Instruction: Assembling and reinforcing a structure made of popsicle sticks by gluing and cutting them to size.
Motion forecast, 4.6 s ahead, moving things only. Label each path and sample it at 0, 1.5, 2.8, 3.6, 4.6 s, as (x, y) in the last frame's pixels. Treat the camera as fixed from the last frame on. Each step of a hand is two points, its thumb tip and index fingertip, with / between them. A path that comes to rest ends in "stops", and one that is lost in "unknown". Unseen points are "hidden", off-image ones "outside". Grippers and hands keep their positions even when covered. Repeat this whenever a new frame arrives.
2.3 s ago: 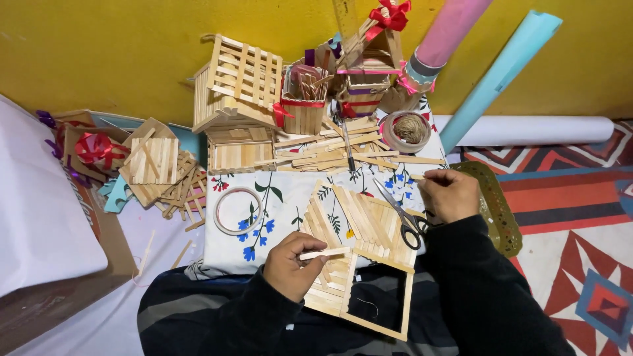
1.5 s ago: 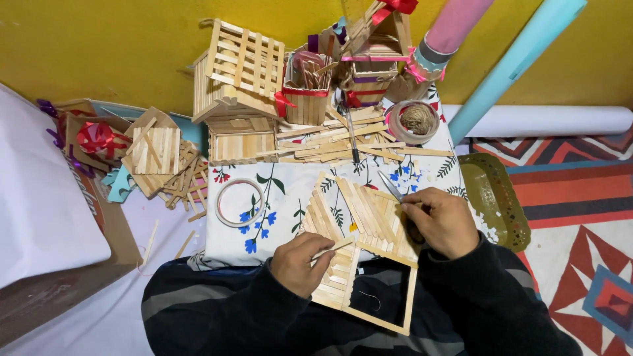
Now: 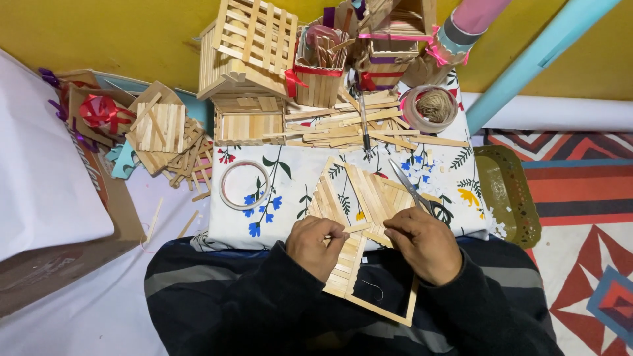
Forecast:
left hand: (342, 237)/(337, 240) (344, 242)/(342, 239) (344, 241)/(343, 242) (342, 241)/(338, 243) (340, 236)/(322, 238)
right hand: (389, 232)/(385, 225) (376, 238)/(377, 231) (372, 240)/(370, 231) (356, 232)/(370, 234) (431, 226)/(437, 205)

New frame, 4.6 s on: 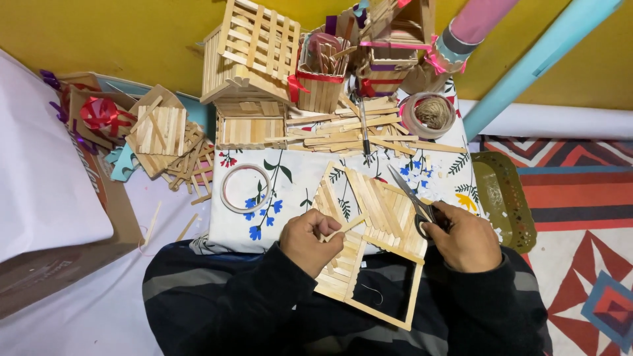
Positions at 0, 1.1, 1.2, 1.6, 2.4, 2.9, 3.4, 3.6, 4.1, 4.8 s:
black-handled scissors: (416, 203) (415, 232) (396, 255) (361, 259) (361, 260) (360, 258) (359, 257) (359, 255) stops
popsicle stick: (345, 227) (345, 221) (342, 218) (354, 219) (359, 227) (355, 225) (354, 224) (353, 220) (348, 219) (354, 222)
left hand: (341, 237)/(323, 240) (335, 233)/(319, 239) (333, 229)/(320, 237) (335, 234)/(320, 242) (344, 237)/(336, 238) (339, 234)/(322, 240) (340, 233)/(319, 239) (340, 229)/(318, 234) (337, 229)/(315, 231) (337, 232)/(310, 226)
right hand: (430, 228)/(437, 208) (412, 259)/(399, 231) (399, 288)/(376, 253) (358, 292)/(351, 270) (359, 291)/(351, 270) (357, 287)/(349, 267) (355, 284)/(349, 266) (354, 280)/(348, 262) (352, 275)/(347, 263) (347, 274)/(344, 268)

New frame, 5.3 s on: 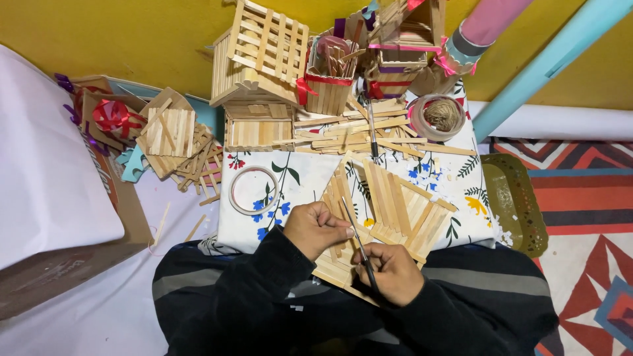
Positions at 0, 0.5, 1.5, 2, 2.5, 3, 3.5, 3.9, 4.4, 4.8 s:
black-handled scissors: (361, 249) (396, 240) (400, 133) (400, 136) (401, 140) stops
popsicle stick: (351, 230) hidden hidden hidden hidden (342, 205) (448, 183) (461, 181) (457, 186) hidden
left hand: (347, 236)/(320, 229) (337, 214)/(322, 216) (336, 205)/(335, 201) (327, 202)/(323, 197) (331, 201)/(328, 197) (339, 208)/(330, 199) (339, 212)/(333, 197) (339, 212)/(335, 199) (337, 213)/(335, 202) (339, 218)/(339, 204)
right hand: (356, 272)/(354, 267) (390, 270)/(411, 267) (405, 162)/(405, 160) (350, 121)/(349, 126) (348, 130)/(346, 121) (349, 208)/(349, 203) (452, 169)/(452, 170) (473, 179)/(473, 173) (472, 191)/(470, 180) (457, 167)/(457, 160)

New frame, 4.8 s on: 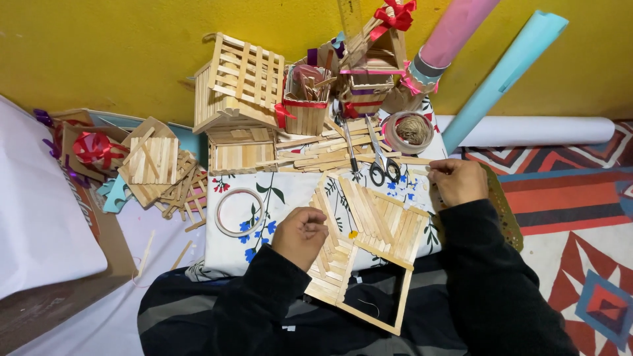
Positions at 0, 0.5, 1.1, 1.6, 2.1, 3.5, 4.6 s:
black-handled scissors: (380, 157) (380, 157) (380, 157) (381, 156) (395, 147) (341, 278) (355, 284)
roll of white tape: (239, 213) (239, 213) (239, 213) (272, 228) (265, 224) (276, 266) (289, 287)
left hand: (324, 233)/(324, 220) (325, 258)/(331, 246) (244, 238)/(249, 219) (286, 247)/(277, 218) (280, 235)/(284, 227) (300, 259)/(299, 245) (319, 283)/(315, 274)
right hand: (433, 176)/(432, 169) (418, 175)/(427, 181) (419, 179)/(416, 174) (381, 179)/(396, 162) (401, 162)/(401, 159) (343, 324)/(341, 281) (354, 325)/(350, 288)

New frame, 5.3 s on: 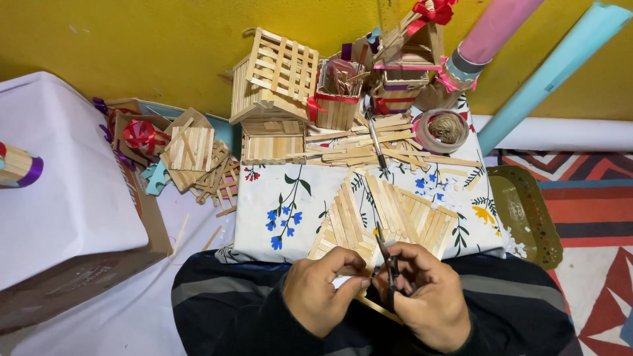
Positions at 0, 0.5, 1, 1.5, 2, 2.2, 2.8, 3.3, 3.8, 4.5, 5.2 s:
black-handled scissors: (388, 262) (397, 253) (407, 254) (403, 263) (379, 275) (378, 275) (394, 258) (407, 247) (406, 248) (393, 238) (395, 254)
roll of white tape: (342, 282) (335, 261) (331, 263) (317, 264) (334, 271) (334, 272) (336, 273) (337, 274) (334, 273) (322, 281) (299, 206)
left hand: (360, 281)/(358, 268) (366, 283)/(371, 264) (367, 281)/(361, 268) (337, 257)/(338, 255) (339, 256)/(341, 256) (338, 255)/(340, 256) (308, 238)/(300, 205) (351, 281)/(354, 255) (352, 280)/(340, 217) (343, 274)/(333, 260) (314, 223)/(314, 213)
right hand: (380, 291)/(384, 252) (384, 279)/(393, 241) (390, 278)/(401, 240) (393, 306)/(398, 257) (378, 321)/(376, 281) (379, 319)/(377, 281) (411, 291)/(401, 261) (389, 273)/(395, 236) (388, 271)/(393, 238) (383, 267)/(388, 238) (418, 278)/(415, 243)

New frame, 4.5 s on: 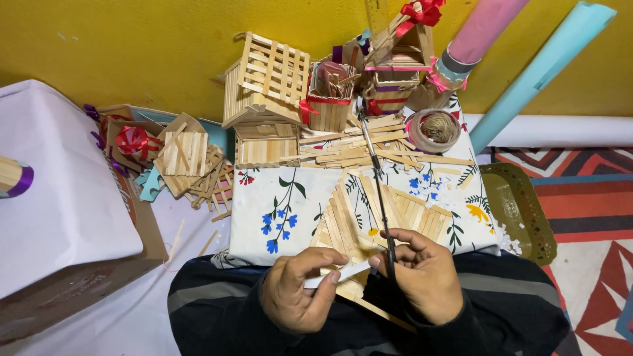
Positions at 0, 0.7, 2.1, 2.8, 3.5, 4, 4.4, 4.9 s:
black-handled scissors: (388, 235) (390, 251) (424, 178) (405, 159) stops
roll of white tape: (316, 280) (293, 206) stops
short popsicle stick piece: hidden hidden hidden hidden (445, 176) (403, 241) (374, 263) (391, 288)
small piece of white tape: hidden (306, 217) (333, 246) (337, 254) (327, 239) (360, 246) (355, 236) (380, 252)
left hand: (336, 273)/(326, 260) (308, 222)/(308, 212) (329, 259)/(318, 228) (332, 264)/(324, 236) (324, 259)/(313, 227) (360, 269)/(336, 225) (363, 271)/(336, 226) (379, 294)/(355, 235)
right hand: (377, 264)/(382, 236) (412, 274)/(409, 240) (436, 198)/(441, 198) (450, 166)/(451, 159) (453, 175)/(452, 176) (407, 246)/(402, 242) (394, 266)/(379, 251) (390, 260)/(383, 251)

